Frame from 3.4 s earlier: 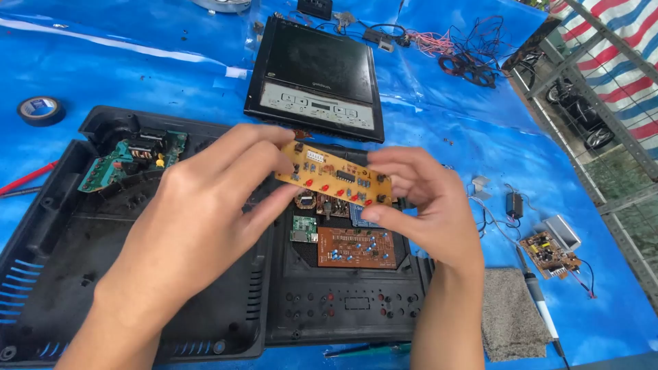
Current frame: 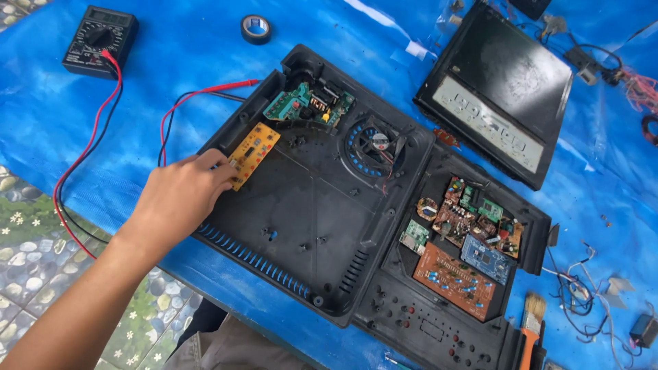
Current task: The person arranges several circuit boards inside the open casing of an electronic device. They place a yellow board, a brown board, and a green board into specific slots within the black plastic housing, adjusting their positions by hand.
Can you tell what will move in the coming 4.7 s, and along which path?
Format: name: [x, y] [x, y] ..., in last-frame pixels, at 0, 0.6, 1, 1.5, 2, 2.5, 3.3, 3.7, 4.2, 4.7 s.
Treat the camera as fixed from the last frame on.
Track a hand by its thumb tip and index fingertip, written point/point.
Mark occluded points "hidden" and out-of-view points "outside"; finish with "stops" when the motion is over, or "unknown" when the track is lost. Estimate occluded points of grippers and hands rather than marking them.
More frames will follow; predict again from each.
large orange-brown circuit board: [454, 281] [454, 281] [454, 281] [454, 281] [456, 276] [479, 281] [464, 314] [333, 202] [321, 209] [326, 205]
left hand: [228, 187]/[229, 179] [229, 181]/[229, 178] [230, 179]/[234, 175] [269, 256]/[279, 263] [295, 297]/[287, 275] [254, 302]/[265, 276] [252, 295]/[267, 279] [263, 284]/[271, 278] [265, 280]/[273, 274] [265, 277]/[273, 272]

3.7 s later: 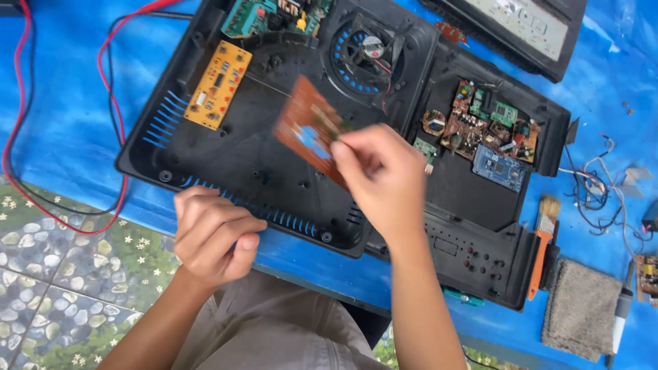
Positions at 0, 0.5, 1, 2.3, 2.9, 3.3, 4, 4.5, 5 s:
large orange-brown circuit board: [319, 134] [309, 145] [314, 140] [315, 139] [293, 110] [307, 127] [321, 145] stops
left hand: [253, 238]/[263, 229] [255, 233]/[266, 225] [255, 230]/[265, 222] [255, 227]/[265, 221] [258, 226]/[265, 219] [256, 225]/[265, 220] [259, 231]/[266, 222] [239, 221]/[246, 227] [251, 220]/[263, 219]
right hand: [341, 144]/[341, 148] [329, 143]/[324, 149] [335, 156]/[337, 137] [332, 164]/[338, 149] [310, 136]/[320, 123] [326, 148]/[335, 137] [416, 134]/[415, 136] [510, 181]/[518, 176] [424, 174]/[440, 147]

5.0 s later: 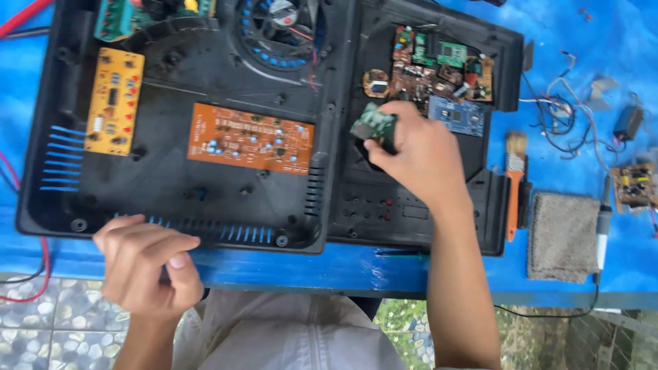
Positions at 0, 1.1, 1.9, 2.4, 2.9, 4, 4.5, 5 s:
small green circuit board: [374, 125] [285, 208] [273, 198] [402, 148] [412, 153] stops
dark brown circuit board with knob: [412, 86] [412, 86] [412, 86] [412, 86] [412, 86] [407, 91] [417, 98] [287, 164]
left hand: [173, 251]/[197, 241] [167, 253]/[194, 242] [172, 250]/[198, 240] [173, 252]/[196, 244] [175, 248]/[196, 240] [174, 241]/[196, 232] [169, 238]/[198, 230] [158, 264]/[191, 250]
right hand: [371, 142]/[383, 108] [294, 234]/[289, 193] [284, 222]/[278, 183] [392, 177]/[413, 148] [479, 126]/[483, 123] [391, 116]/[397, 99] [386, 129]/[402, 101] [306, 207]/[282, 190]

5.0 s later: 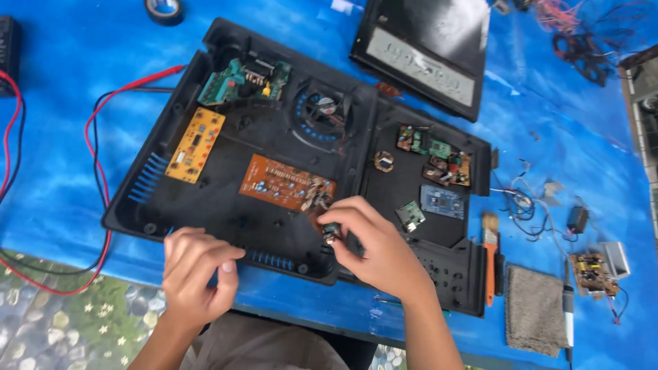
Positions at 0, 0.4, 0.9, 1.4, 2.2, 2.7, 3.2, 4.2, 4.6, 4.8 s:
dark brown circuit board with knob: [321, 206] [305, 239] [302, 240] [300, 238] [299, 238] [299, 238] [298, 238] [302, 238] [309, 222] [310, 234]
right hand: [333, 238]/[318, 222] [330, 254]/[307, 257] [322, 258]/[301, 256] [321, 257]/[299, 255] [319, 239]/[312, 224] [316, 236]/[312, 226] [318, 235]/[310, 227] [301, 238]/[309, 227] [312, 220]/[308, 207] [311, 237]/[300, 224]

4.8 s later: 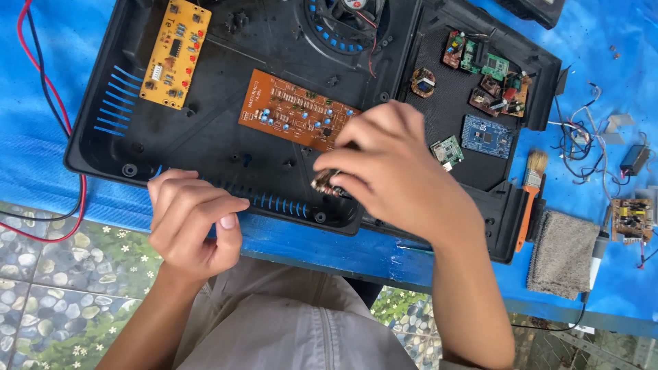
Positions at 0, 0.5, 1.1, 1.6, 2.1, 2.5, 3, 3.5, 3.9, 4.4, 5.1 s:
dark brown circuit board with knob: [330, 181] [317, 180] [321, 181] [328, 183] [319, 181] [317, 180] [327, 184] [318, 181] stops
right hand: [332, 186]/[319, 170] [321, 191]/[306, 154] [330, 183]/[331, 147] [336, 181]/[336, 144] [325, 172]/[328, 150] [323, 171]/[328, 159] [340, 167]/[336, 160] [315, 182]/[310, 190] [329, 178]/[317, 157] [326, 196]/[330, 161] [325, 192]/[327, 163]

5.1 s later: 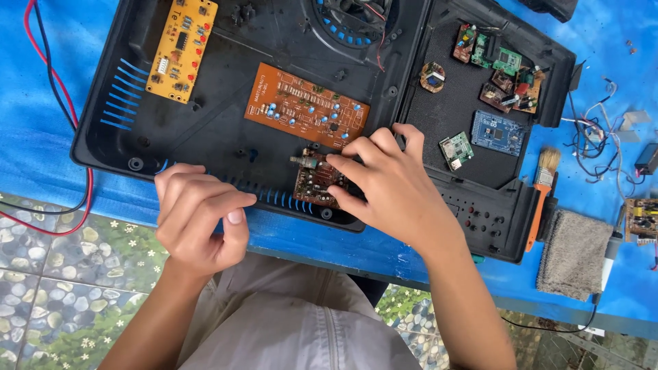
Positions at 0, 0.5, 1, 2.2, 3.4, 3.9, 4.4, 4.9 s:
left hand: [232, 207]/[251, 201] [234, 208]/[252, 202] [234, 209]/[253, 203] [235, 208]/[253, 204] [304, 203]/[307, 167] [306, 198]/[307, 165] [303, 196]/[307, 164] [308, 200]/[312, 163]
right hand: [331, 189]/[333, 159] [332, 187]/[334, 159] [337, 210]/[337, 158] [338, 203]/[334, 158] [339, 209]/[334, 174] [338, 212]/[338, 154] [340, 216]/[339, 155] [337, 219]/[343, 146]

